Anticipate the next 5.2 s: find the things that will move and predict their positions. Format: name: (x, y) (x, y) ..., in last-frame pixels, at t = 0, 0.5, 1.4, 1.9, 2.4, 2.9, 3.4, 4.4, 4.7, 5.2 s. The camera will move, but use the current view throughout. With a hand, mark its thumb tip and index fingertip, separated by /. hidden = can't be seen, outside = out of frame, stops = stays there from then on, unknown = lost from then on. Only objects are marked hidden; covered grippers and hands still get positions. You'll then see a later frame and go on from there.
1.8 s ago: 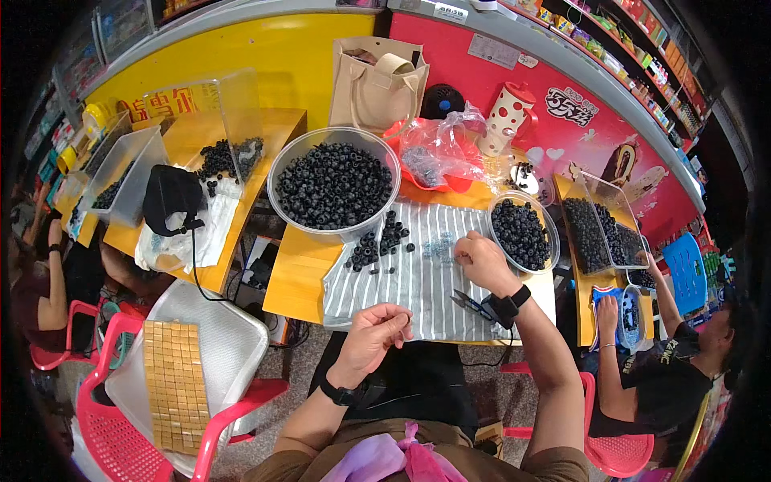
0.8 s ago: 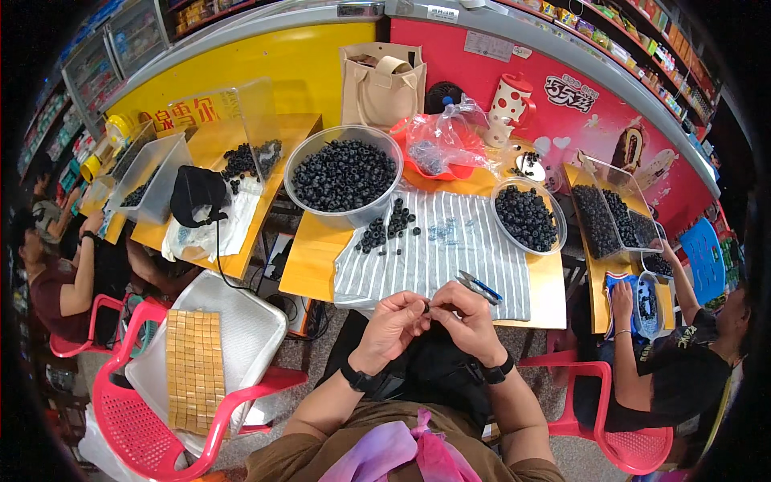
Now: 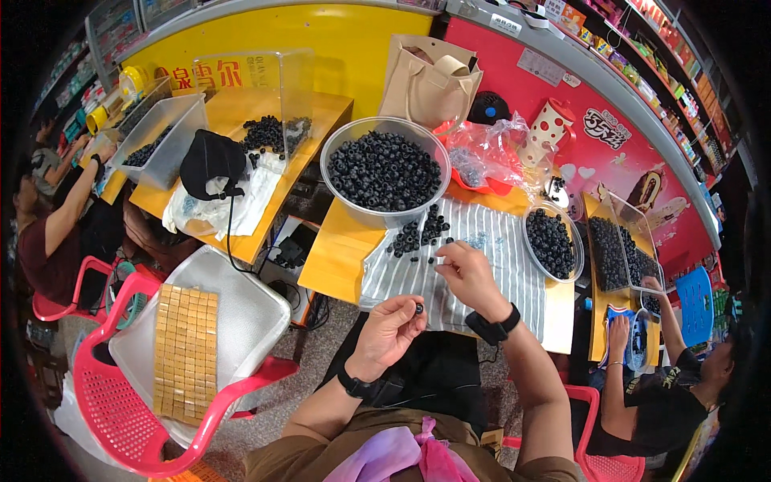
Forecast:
small black plastic wheel: (419, 308) (422, 307) (436, 322) (449, 336) (449, 341) (453, 352) (455, 345) hidden hidden hidden
small black plastic cap: (431, 260) (446, 297) (453, 327) (457, 339) (455, 343) (459, 354) hidden hidden hidden hidden
left hand: (407, 303)/(418, 298) (413, 306)/(423, 298) (427, 321)/(438, 313) (442, 336)/(453, 326) (443, 340)/(455, 331) (450, 349)/(464, 320) (453, 348)/(467, 322) (437, 318)/(455, 299) (438, 313)/(457, 297) (440, 318)/(453, 291)
right hand: (440, 269)/(440, 257) (455, 304)/(451, 294) (453, 331)/(457, 327) (455, 345)/(461, 343) (451, 348)/(462, 345) (451, 361)/(449, 342) (451, 350)/(454, 334) (447, 330)/(450, 321) (447, 329)/(451, 322) (448, 330)/(447, 309)

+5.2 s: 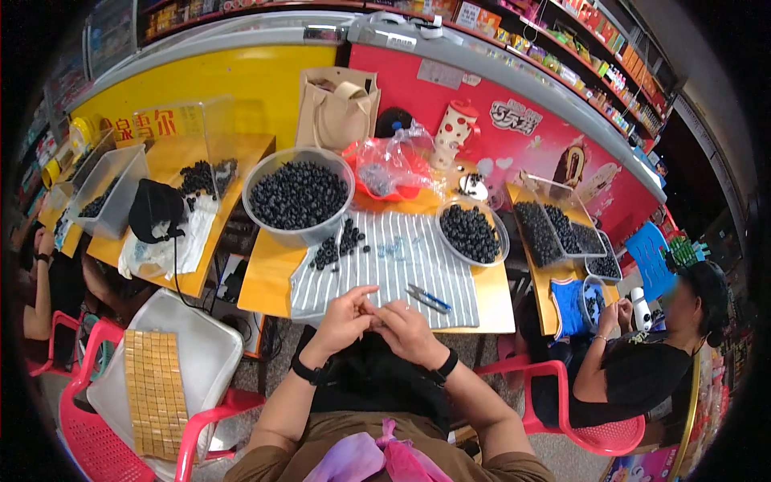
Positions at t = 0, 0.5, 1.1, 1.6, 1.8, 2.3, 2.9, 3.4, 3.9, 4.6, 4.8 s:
blue-handled thread snips: (429, 299) (429, 299) (429, 299) (429, 299) (429, 299) (429, 293) (419, 302) (414, 307) (428, 297) (427, 278) (434, 288)
small black plastic wheel: hidden hidden (374, 249) (376, 293) (381, 298) (368, 292) (369, 294) (372, 296) (372, 299) (356, 297) (360, 298)
left hand: (372, 318)/(379, 292) (369, 313)/(369, 297) (367, 318)/(368, 304) (367, 292)/(373, 278) (374, 296)/(380, 282) (366, 296)/(371, 286) (369, 300)/(370, 277) (370, 300)/(369, 275) (370, 301)/(371, 280) (351, 296)/(357, 289) (355, 298)/(361, 290)
right hand: (381, 328)/(373, 308) (470, 228)/(476, 230) (378, 255)/(376, 245) (380, 298)/(377, 276) (385, 304)/(385, 283) (428, 304)/(432, 299) (400, 309)/(395, 302) (391, 313)/(386, 310) (402, 307)/(397, 303) (427, 284)/(432, 279) (419, 257)/(417, 257)

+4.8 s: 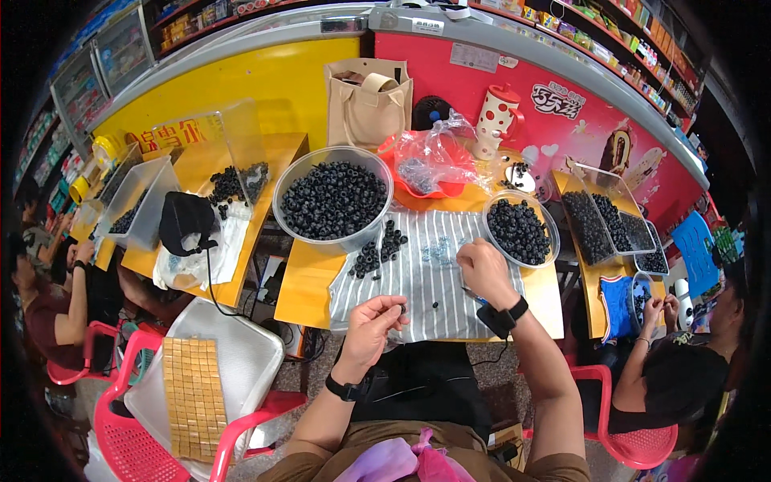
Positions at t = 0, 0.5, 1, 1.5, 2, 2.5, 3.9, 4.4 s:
small black plastic wheel: (402, 308) (405, 310) (411, 312) (422, 335) (424, 344) (412, 339) (428, 347) (428, 346)
small black plastic cap: (435, 305) (435, 305) (435, 305) (435, 305) (435, 305) (437, 305) (433, 346) (437, 347)
left hand: (397, 309)/(404, 300) (401, 311)/(407, 303) (404, 310)/(414, 303) (415, 333)/(421, 324) (419, 347)/(426, 336) (402, 342)/(410, 332) (416, 348)/(423, 336) (416, 347)/(423, 335)
right hand: (465, 261)/(463, 260) (445, 262)/(449, 260) (448, 305)/(447, 301) (430, 340)/(430, 337) (427, 347)/(430, 344) (443, 307)/(445, 302) (437, 348)/(433, 341) (444, 346)/(439, 340)

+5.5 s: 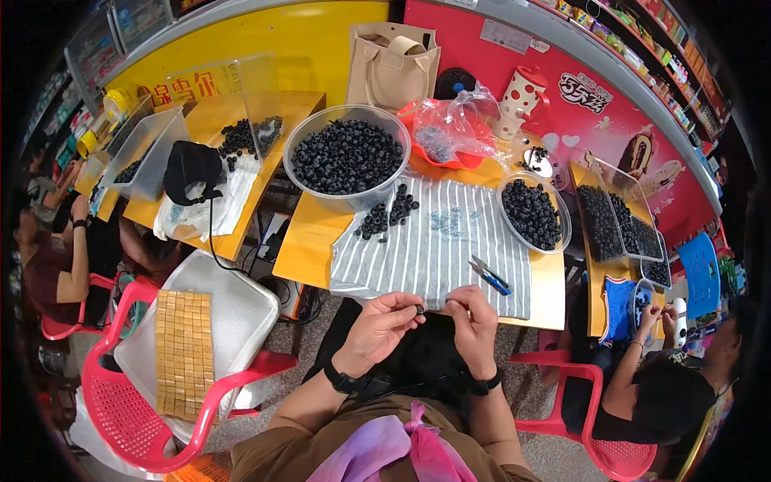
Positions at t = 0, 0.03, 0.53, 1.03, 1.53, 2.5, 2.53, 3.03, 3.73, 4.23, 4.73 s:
small black plastic wheel: (420, 310) (420, 310) (426, 319) (434, 321) (436, 311) hidden hidden hidden (450, 328) (539, 192) hidden
small black plastic cap: (447, 302) (441, 312) (429, 320) (435, 323) (437, 311) hidden hidden hidden hidden hidden hidden
left hand: (410, 309)/(419, 299) (410, 310)/(419, 299) (417, 318)/(424, 306) (427, 322)/(432, 314) (429, 304)/(438, 276) (431, 288)/(444, 270) (432, 288)/(445, 270) (436, 299)/(445, 267) (442, 327)/(454, 312) (424, 310)/(434, 301) (416, 316)/(425, 308)
right hand: (448, 306)/(450, 300) (445, 309)/(447, 304) (427, 326)/(436, 323) (432, 327)/(440, 329) (430, 317)/(434, 291) (439, 303)/(438, 293) (439, 302)/(438, 293) (435, 309)/(437, 288) (455, 332)/(457, 322) (531, 207)/(537, 193) (528, 203)/(530, 190)

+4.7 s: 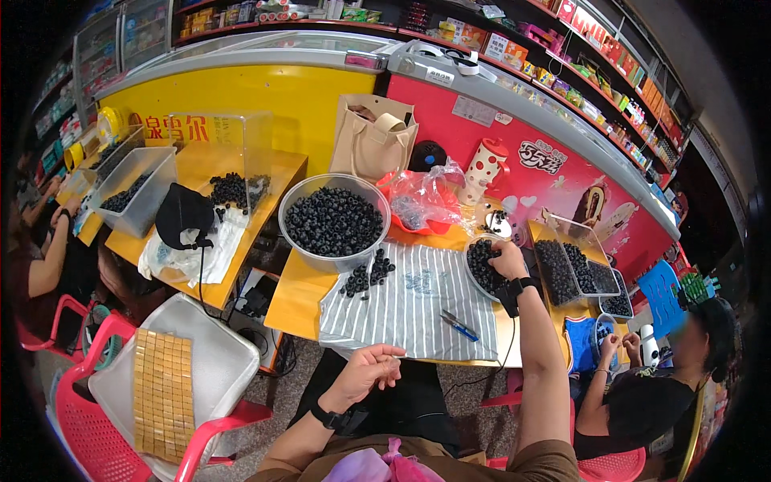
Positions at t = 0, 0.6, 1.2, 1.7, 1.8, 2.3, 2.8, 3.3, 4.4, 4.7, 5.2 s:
small clear round plastic bowl: (493, 266) (494, 267) (493, 267) (559, 250) (582, 249) (595, 271) (600, 256) (548, 267) (509, 283) (502, 288) (495, 292)
left hand: (397, 361)/(405, 354) (379, 347)/(387, 340) (386, 339)/(393, 333) (389, 340)/(396, 335) (391, 341)/(398, 335) (392, 343)/(397, 338) (391, 340)/(397, 335) (404, 365)/(419, 354) unknown
right hand: (491, 260)/(493, 248) (526, 284)/(522, 292) (515, 284)/(515, 285) (579, 275)/(577, 276) (601, 271)/(600, 273) (613, 275)/(624, 273) (608, 260)/(613, 241) (571, 283)/(569, 282) (516, 306)/(518, 305) (514, 304)/(520, 292) (411, 290)/(409, 279)

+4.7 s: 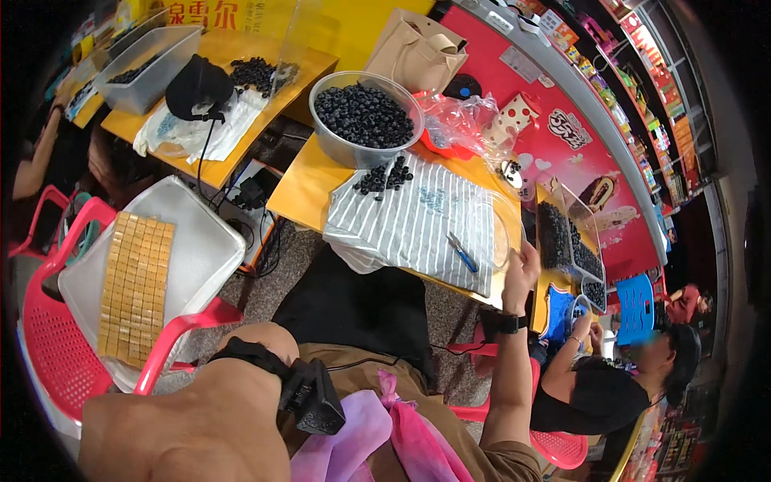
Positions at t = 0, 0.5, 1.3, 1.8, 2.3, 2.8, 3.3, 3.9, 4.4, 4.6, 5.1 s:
small black plastic wheel: hidden hidden hidden (389, 190) (406, 251) (397, 258) (382, 257) (412, 230) (411, 238) stops
right hand: (511, 251)/(519, 242) (421, 206)/(420, 195) (398, 199)/(396, 187) (393, 197)/(389, 190) (405, 259)/(408, 246) (412, 265)/(417, 258) (441, 218)/(442, 215) (424, 240)/(428, 235) (418, 244)/(423, 241) stops

